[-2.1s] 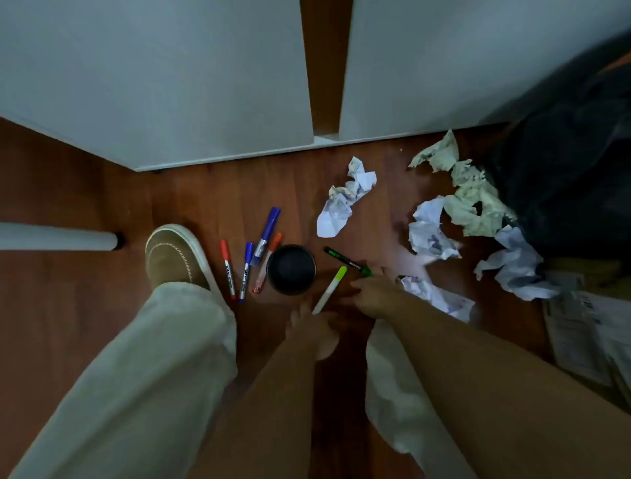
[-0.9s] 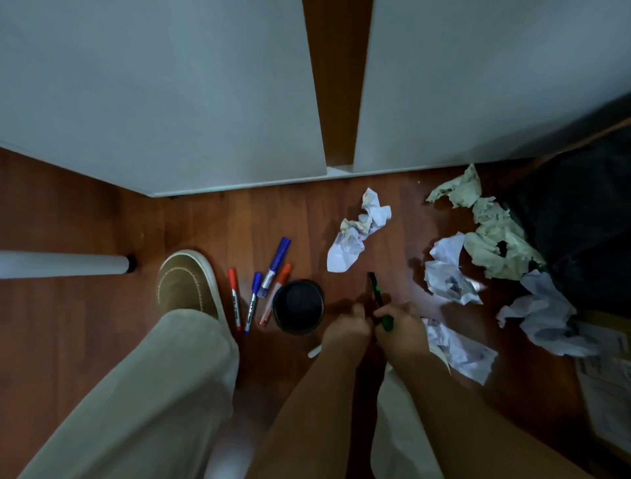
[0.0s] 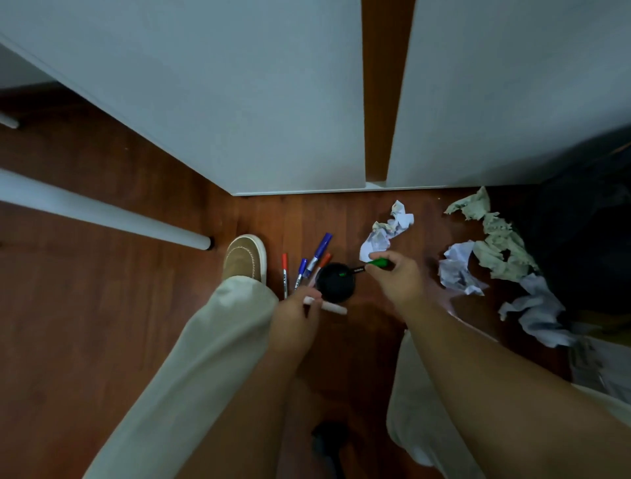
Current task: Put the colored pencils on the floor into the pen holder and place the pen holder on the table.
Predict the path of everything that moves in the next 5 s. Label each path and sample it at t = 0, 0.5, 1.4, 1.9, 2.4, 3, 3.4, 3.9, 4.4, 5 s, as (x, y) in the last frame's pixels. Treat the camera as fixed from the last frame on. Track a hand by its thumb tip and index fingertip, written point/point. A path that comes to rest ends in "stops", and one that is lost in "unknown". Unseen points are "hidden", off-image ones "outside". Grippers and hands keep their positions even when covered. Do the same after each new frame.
green-capped black marker: (365, 268) (349, 285) (347, 273) stops
white and lime highlighter: (325, 305) (320, 291) (330, 283) stops
thick blue marker: (318, 254) (318, 254) (318, 254) (318, 252) (320, 252) (300, 268) (318, 280) (325, 287) stops
thick orange-red marker: (321, 265) (321, 265) (321, 265) (310, 295) (299, 325) (362, 295) (355, 289) (348, 291) stops
thin blue-capped marker: (300, 274) (300, 274) (300, 274) (300, 274) (300, 274) (300, 274) (300, 274) (292, 272) (286, 270) (306, 275)
thin red-capped marker: (285, 275) (285, 275) (285, 275) (285, 275) (285, 275) (285, 275) (285, 275) (284, 269) (284, 265) (281, 261)
left hand: (317, 298)/(322, 298) (313, 289)/(316, 285) (303, 289)/(314, 274) (296, 281)/(317, 271) (305, 271)/(312, 262) (314, 287)/(316, 277) (326, 288)/(331, 279) (295, 270)/(298, 259) (277, 281)/(290, 269) (280, 275)/(284, 265)
right hand: (367, 266)/(368, 258) (354, 289)/(356, 277) (300, 300)/(316, 274) unknown

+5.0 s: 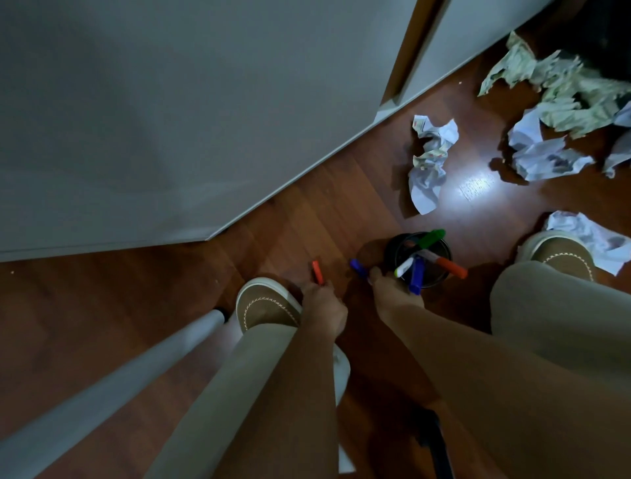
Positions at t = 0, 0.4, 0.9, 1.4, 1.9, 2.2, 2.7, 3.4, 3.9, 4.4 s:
green-capped black marker: (427, 241) (427, 241) (427, 241) (427, 241) (427, 241) (427, 242) (380, 241) hidden hidden hidden
white and lime highlighter: (404, 267) (404, 267) (404, 267) (404, 267) (401, 275) (399, 282) (327, 320) hidden hidden hidden
thick blue marker: (417, 276) (417, 276) (417, 276) (417, 276) (420, 288) (422, 297) (384, 375) hidden hidden hidden
thick orange-red marker: (443, 263) (443, 263) (443, 263) (443, 263) (443, 263) (449, 265) (448, 288) hidden hidden hidden
thin blue-capped marker: (364, 274) (359, 282) (492, 242) (447, 279) (447, 292) (448, 305) (449, 351) hidden hidden hidden
thin red-capped marker: (319, 277) (319, 287) (432, 265) (438, 269) (438, 269) (427, 281) (399, 381) hidden hidden hidden
black mesh pen holder: (418, 261) (418, 261) (418, 261) (418, 261) (423, 262) (427, 268) (375, 305) hidden hidden hidden
left hand: (334, 295)/(326, 279) (325, 283)/(304, 266) (413, 251)/(408, 238) (405, 255)/(390, 230) (402, 264)/(391, 256) (394, 278)/(396, 268) (294, 342)/(313, 304) unknown
right hand: (377, 289)/(374, 271) (362, 304)/(355, 293) (464, 262)/(476, 254) (468, 282)/(453, 258) (450, 240)/(441, 259) (450, 227)/(442, 250) (462, 207)/(402, 234) unknown

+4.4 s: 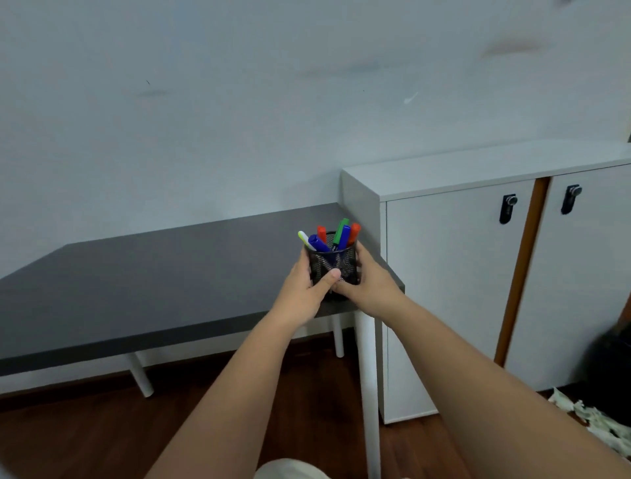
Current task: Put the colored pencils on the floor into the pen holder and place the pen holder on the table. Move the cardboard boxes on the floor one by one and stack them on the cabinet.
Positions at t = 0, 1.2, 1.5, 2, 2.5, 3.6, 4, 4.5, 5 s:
green-capped black marker: (340, 234) (310, 193) (307, 188) (303, 184) (304, 181) (310, 179) (310, 179) hidden hidden
white and lime highlighter: (307, 241) (294, 196) (292, 192) (290, 187) (291, 185) (296, 182) (296, 182) hidden hidden
thick blue marker: (319, 245) (302, 197) (300, 192) (298, 188) (297, 185) (302, 183) (302, 183) hidden hidden
thick orange-red marker: (353, 234) (320, 189) (316, 184) (312, 180) stops
thin blue-capped marker: (344, 238) (315, 192) (312, 188) (308, 184) (308, 181) (313, 180) (313, 180) hidden hidden
thin red-capped marker: (322, 234) (303, 189) (301, 185) (297, 181) stops
black mesh pen holder: (333, 267) (309, 214) (307, 209) (303, 203) stops
left hand: (343, 270)/(328, 241) (303, 224)/(294, 208) (302, 216)/(292, 204) (299, 210)/(293, 206) (299, 206)/(293, 203) (305, 244)/(302, 241) (350, 266)/(340, 259) (489, 304)/(463, 276) outside
right hand: (327, 282)/(342, 236) (322, 222)/(317, 210) (318, 214)/(317, 202) (313, 208)/(313, 198) (310, 204)/(312, 194) (328, 240)/(320, 239) (367, 267)/(356, 259) (532, 304)/(511, 284) outside

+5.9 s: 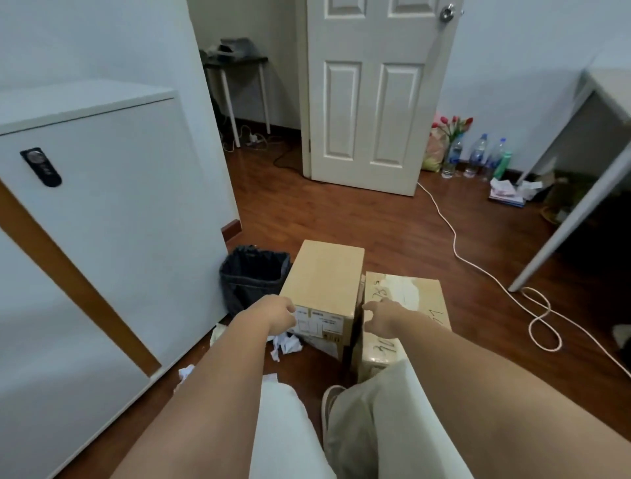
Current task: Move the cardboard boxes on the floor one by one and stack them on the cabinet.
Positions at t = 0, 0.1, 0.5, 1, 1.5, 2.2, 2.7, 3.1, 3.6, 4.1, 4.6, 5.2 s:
cardboard box with pale tape: (404, 321) (404, 321) (404, 321) (409, 319) (415, 319) (363, 238) (176, 227) outside outside outside outside outside
left hand: (293, 317)/(293, 305) (294, 323)/(294, 312) (344, 343)/(341, 338) (386, 345)/(365, 346) (380, 319)/(367, 310) (308, 258)/(292, 243) (121, 275)/(63, 258) outside unknown
right hand: (365, 323)/(366, 307) (362, 326)/(364, 308) (414, 346)/(416, 329) (442, 360)/(468, 367) (440, 336)/(456, 345) (387, 260)/(407, 256) (232, 245)/(263, 229) (19, 197)/(81, 164) outside outside outside outside

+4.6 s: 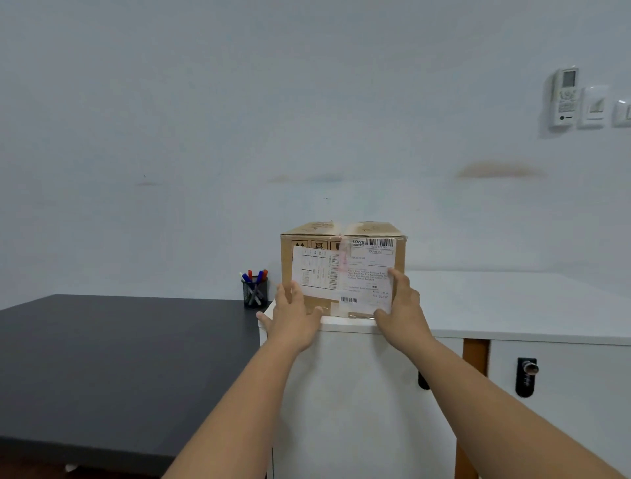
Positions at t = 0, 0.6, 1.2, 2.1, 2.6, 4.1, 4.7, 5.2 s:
plain-topped cardboard box: hidden hidden hidden hidden outside hidden outside (585, 307)
left hand: (317, 305)/(291, 279) (320, 301)/(296, 273) (369, 344)/(359, 319) outside outside outside outside (530, 293)/(471, 253)
right hand: (380, 310)/(388, 268) (364, 300)/(374, 262) (419, 394)/(407, 368) outside unknown

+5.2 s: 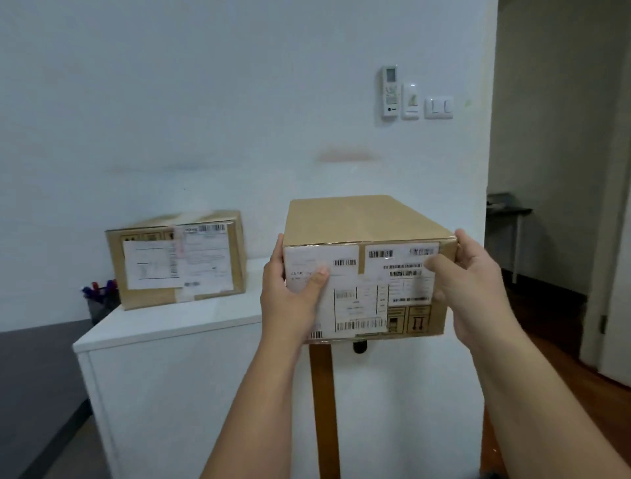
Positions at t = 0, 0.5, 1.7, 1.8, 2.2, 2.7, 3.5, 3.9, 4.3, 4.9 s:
plain-topped cardboard box: (367, 272) (296, 256) (281, 248) (281, 248) (281, 248) hidden hidden hidden hidden hidden
left hand: (327, 267)/(284, 235) (246, 291)/(240, 276) (258, 291)/(261, 297) (289, 307)/(292, 309) (464, 426)/(465, 429) outside outside outside outside outside
right hand: (429, 259)/(460, 229) (332, 277)/(351, 244) (327, 292)/(327, 279) (342, 311)/(342, 293) (538, 453)/(540, 426) outside outside outside outside outside

